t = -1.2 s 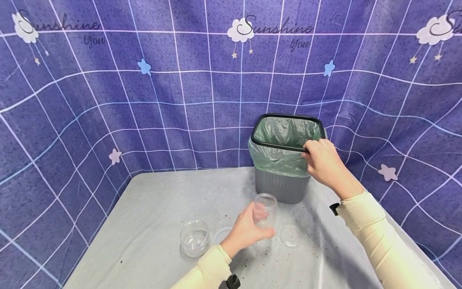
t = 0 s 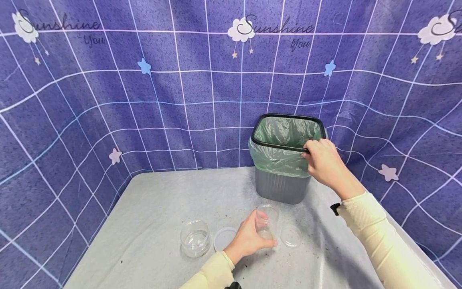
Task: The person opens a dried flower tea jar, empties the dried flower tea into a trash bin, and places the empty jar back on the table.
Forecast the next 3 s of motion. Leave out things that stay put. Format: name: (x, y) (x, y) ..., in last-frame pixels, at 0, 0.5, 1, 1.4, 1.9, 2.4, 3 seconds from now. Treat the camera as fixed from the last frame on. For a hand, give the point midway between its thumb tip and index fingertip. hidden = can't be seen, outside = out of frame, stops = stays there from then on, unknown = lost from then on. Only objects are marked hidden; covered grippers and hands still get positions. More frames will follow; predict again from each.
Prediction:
left hand: (268, 231) (268, 233) (267, 236) (267, 235) (265, 230) (248, 224) (220, 202)

